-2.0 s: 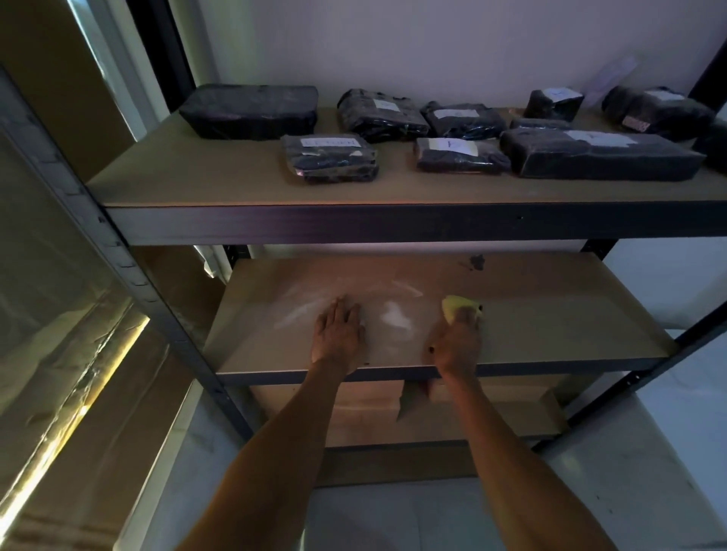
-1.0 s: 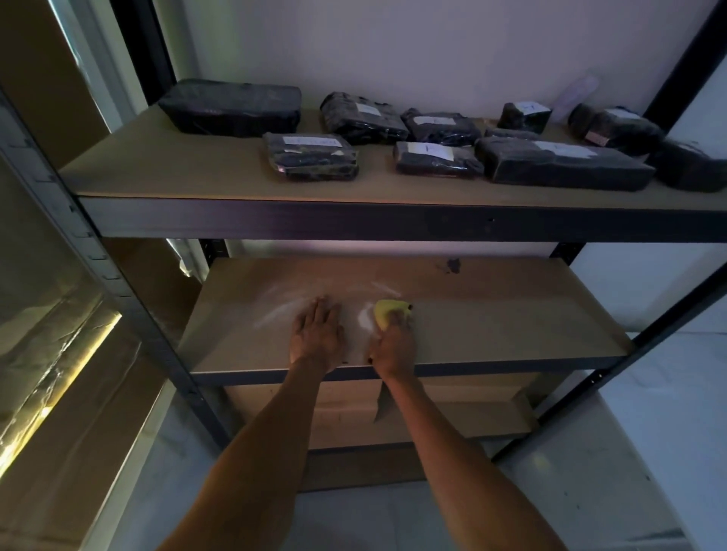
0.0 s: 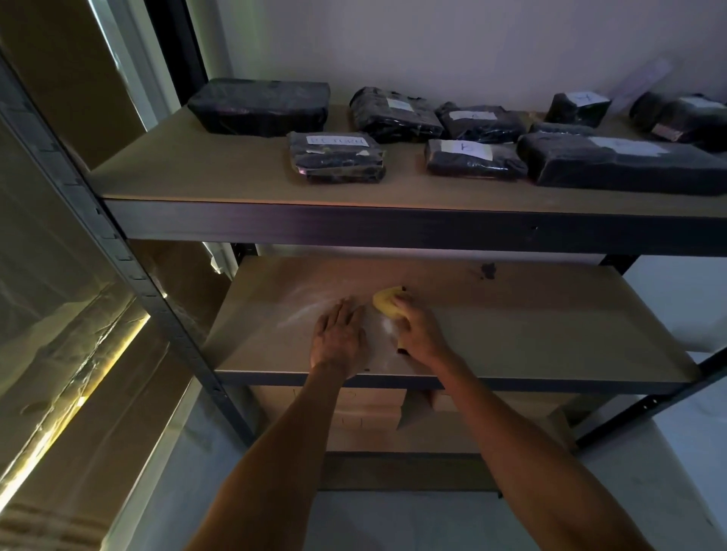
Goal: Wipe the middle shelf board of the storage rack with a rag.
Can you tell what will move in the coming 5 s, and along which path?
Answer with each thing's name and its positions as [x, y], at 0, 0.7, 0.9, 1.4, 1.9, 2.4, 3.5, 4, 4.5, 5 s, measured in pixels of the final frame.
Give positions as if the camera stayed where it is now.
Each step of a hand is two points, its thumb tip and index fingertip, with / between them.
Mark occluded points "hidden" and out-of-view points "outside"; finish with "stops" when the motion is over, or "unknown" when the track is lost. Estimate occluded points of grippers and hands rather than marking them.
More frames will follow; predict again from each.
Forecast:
yellow rag with black trim: [390, 306] [418, 273] [384, 286] [376, 276] [418, 277] [427, 302] [384, 317] [414, 312] [418, 315] [380, 330]
left hand: [362, 327]/[361, 303] [361, 326]/[360, 301] [361, 325]/[360, 300] [361, 325]/[362, 299] [362, 325]/[361, 300] [358, 328]/[360, 304] [341, 330]/[339, 308] [329, 330]/[329, 308] [324, 332]/[325, 308] [336, 324]/[334, 302]
right hand: [399, 322]/[394, 299] [422, 289]/[419, 269] [401, 298]/[390, 278] [393, 286]/[380, 268] [432, 296]/[420, 271] [433, 320]/[431, 298] [386, 333]/[391, 313] [401, 335]/[415, 313] [409, 334]/[421, 316] [420, 314]/[429, 307]

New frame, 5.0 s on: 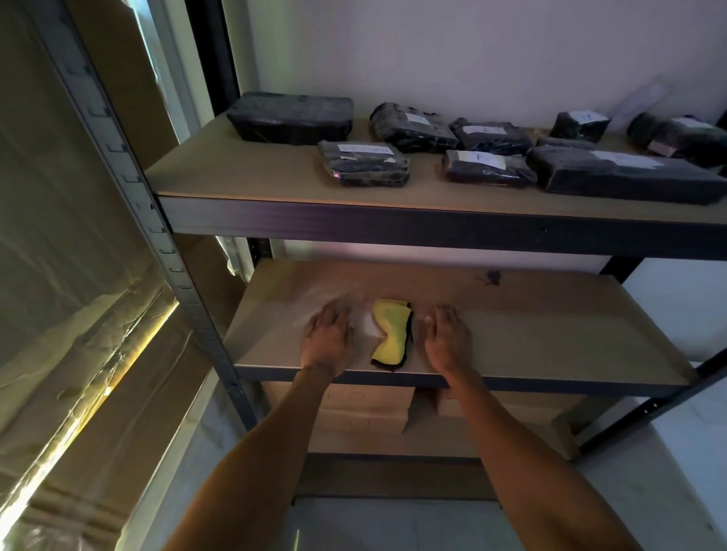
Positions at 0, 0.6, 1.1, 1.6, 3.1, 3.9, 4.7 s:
yellow rag with black trim: [392, 331] [397, 316] [280, 291] [324, 316] [291, 300] [334, 305] [299, 278]
left hand: [350, 324]/[348, 304] [401, 332]/[398, 309] [284, 312]/[274, 283] [312, 338]/[310, 312] [289, 332]/[282, 308] [322, 328]/[322, 299] [310, 289]/[301, 279]

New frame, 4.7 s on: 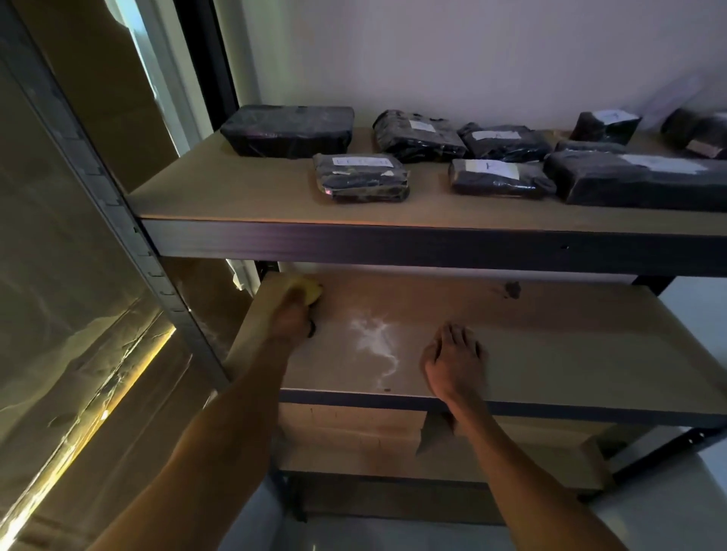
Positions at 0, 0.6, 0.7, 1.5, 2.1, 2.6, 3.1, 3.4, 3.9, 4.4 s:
yellow rag with black trim: [303, 293] [353, 304] [335, 293] [291, 291] [300, 315] [278, 328] [260, 333] [339, 328] [306, 300] [354, 290]
left hand: [314, 305]/[307, 294] [349, 315]/[358, 314] [338, 301]/[344, 307] [302, 294]/[299, 299] [304, 339]/[295, 307] [277, 357]/[268, 323] [267, 360]/[250, 331] [334, 355]/[325, 316] [305, 317]/[301, 301] [361, 304]/[352, 303]

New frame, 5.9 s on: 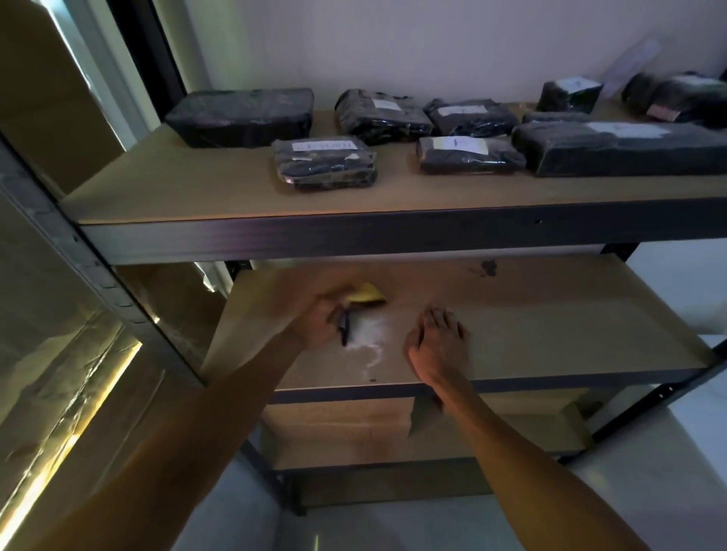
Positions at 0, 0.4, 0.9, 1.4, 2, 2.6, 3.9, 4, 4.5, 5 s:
yellow rag with black trim: [360, 299] [336, 292] [339, 317] [319, 312] [414, 278] [467, 277] [440, 293] stops
left hand: [341, 307]/[364, 292] [340, 304]/[329, 308] [285, 314]/[275, 305] [288, 323]/[285, 311] stops
right hand: [417, 331]/[428, 315] [416, 330]/[428, 314] [400, 318]/[379, 293] [334, 305]/[334, 295] [414, 288]/[414, 267] [459, 290]/[457, 281] [434, 289]/[450, 280] [430, 289]/[444, 284] [432, 270]/[451, 253] [415, 307]/[434, 309]

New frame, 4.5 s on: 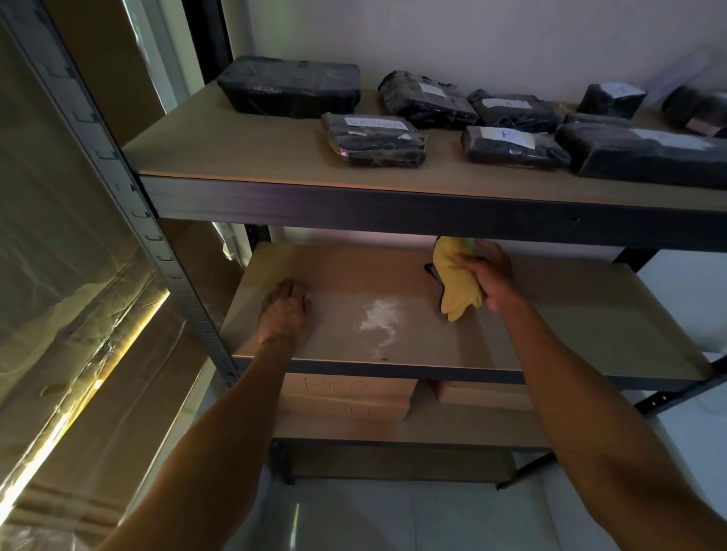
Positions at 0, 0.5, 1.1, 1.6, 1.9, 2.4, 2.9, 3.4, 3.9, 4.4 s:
yellow rag with black trim: [457, 278] [458, 282] [454, 286] [444, 281] [465, 261] [418, 268] [433, 278] [401, 267] [430, 269] [429, 266]
right hand: [452, 259]/[472, 245] [432, 293]/[449, 298] [441, 301]/[444, 298] [429, 293]/[437, 277] [461, 294]/[456, 263] [418, 285]/[414, 273] [422, 288]/[419, 270] [402, 289]/[387, 270] [425, 272]/[421, 262] [429, 284]/[418, 254]

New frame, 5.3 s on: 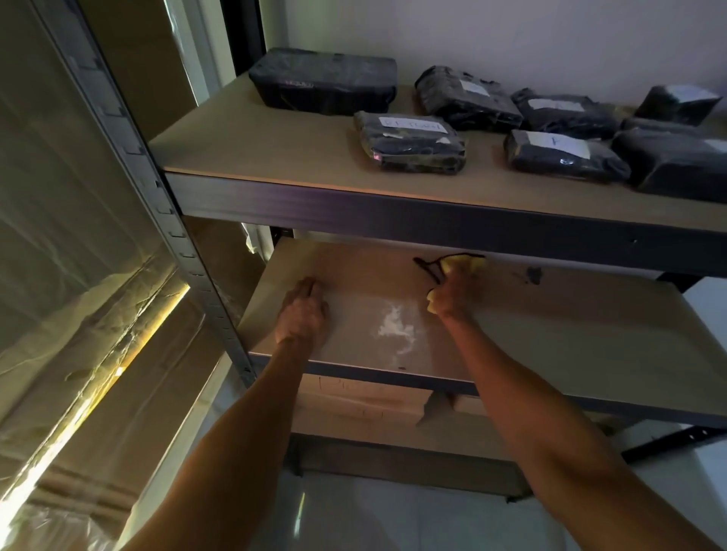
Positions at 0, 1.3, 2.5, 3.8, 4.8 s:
yellow rag with black trim: [456, 273] [403, 290] [456, 315] [373, 316] [440, 320]
right hand: [434, 289]/[442, 273] [409, 307]/[399, 282] [453, 321]/[456, 304] [385, 325]/[368, 308] [437, 328]/[438, 309]

